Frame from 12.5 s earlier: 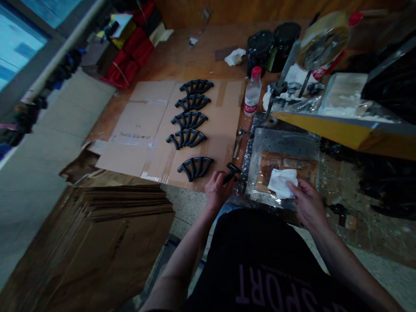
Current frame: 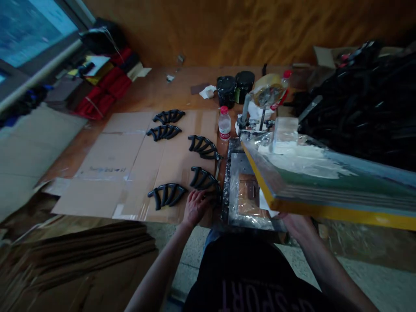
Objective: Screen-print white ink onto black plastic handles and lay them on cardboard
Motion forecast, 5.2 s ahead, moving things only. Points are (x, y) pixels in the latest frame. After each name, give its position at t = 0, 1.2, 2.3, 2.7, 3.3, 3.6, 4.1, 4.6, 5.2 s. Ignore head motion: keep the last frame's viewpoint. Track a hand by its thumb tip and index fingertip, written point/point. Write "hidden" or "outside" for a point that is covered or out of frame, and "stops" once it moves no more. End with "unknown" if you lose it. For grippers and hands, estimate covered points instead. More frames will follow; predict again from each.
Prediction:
white wiping cloth: hidden (243, 207) (252, 221) (256, 211) (261, 198) (286, 204) (276, 210) (266, 210) (289, 190)
black plastic handle: (209, 196) (241, 217) (244, 213) (245, 217) (245, 214) (256, 217) (272, 225) (273, 229) (290, 227)
left hand: (209, 204)/(212, 197) (245, 224)/(245, 216) (242, 223)/(243, 217) (243, 224)/(243, 217) (244, 223)/(244, 216) (253, 225)/(253, 218) (270, 234)/(268, 225) (272, 236)/(273, 227) (284, 234)/(285, 226)

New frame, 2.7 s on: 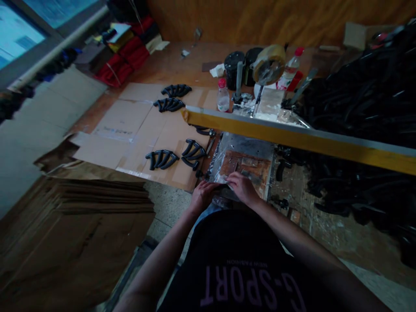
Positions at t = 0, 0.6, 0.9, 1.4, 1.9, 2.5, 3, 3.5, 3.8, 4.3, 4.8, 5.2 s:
white wiping cloth: (230, 181) (237, 170) (257, 176) (244, 178) (237, 179) (263, 164) (325, 177) (256, 171) (237, 174) (218, 173) (217, 168) (220, 170)
black plastic handle: (221, 186) (221, 183) (228, 185) (237, 191) (237, 194) (253, 195) (249, 159) hidden hidden hidden hidden hidden
black plastic handle: (190, 164) (190, 164) (190, 164) (190, 164) (190, 164) (190, 164) (190, 164) (189, 163) (209, 179) (212, 185) stops
left hand: (218, 191)/(220, 186) (218, 190)/(220, 185) (223, 191)/(226, 185) (233, 197)/(235, 190) (234, 199)/(238, 192) (245, 199)/(249, 193) (242, 164)/(248, 161) (187, 167)/(188, 165) (204, 185)/(206, 180) (214, 189)/(216, 184) stops
right hand: (229, 182)/(224, 181) (236, 169)/(238, 171) (257, 172)/(259, 174) (248, 184)/(247, 184) (239, 187)/(239, 188) (260, 172)/(260, 175) (324, 174)/(331, 172) (255, 172)/(255, 172) (236, 176)/(237, 178) (218, 181)/(220, 182) (219, 176)/(221, 178) (219, 176)/(222, 178)

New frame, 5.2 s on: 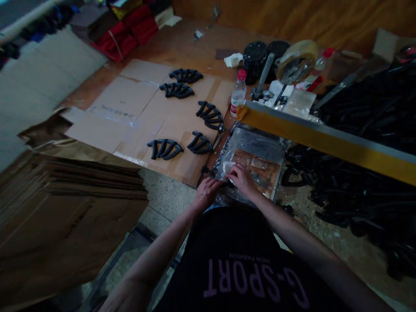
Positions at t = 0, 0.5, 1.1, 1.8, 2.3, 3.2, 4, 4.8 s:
white wiping cloth: (228, 169) (232, 164) (227, 166) (278, 179) (255, 172) (230, 172) (238, 172) (272, 176)
black plastic handle: (222, 182) (226, 181) (225, 182) (245, 157) hidden hidden hidden hidden
black plastic handle: (203, 148) (203, 148) (203, 148) (203, 148) (206, 153) (222, 185) (226, 183) (261, 182)
left hand: (220, 188)/(224, 183) (220, 188)/(224, 182) (221, 188)/(223, 183) (237, 162)/(241, 156) (207, 161)/(206, 158) (220, 191)/(222, 186) (220, 190)/(221, 186) (258, 186)/(262, 181)
right hand: (227, 175)/(230, 178) (229, 170)/(231, 173) (228, 173)/(229, 176) (273, 182)/(277, 184) (250, 172)/(253, 174) (228, 177)/(231, 180) (236, 176)/(235, 177) (267, 180)/(266, 179)

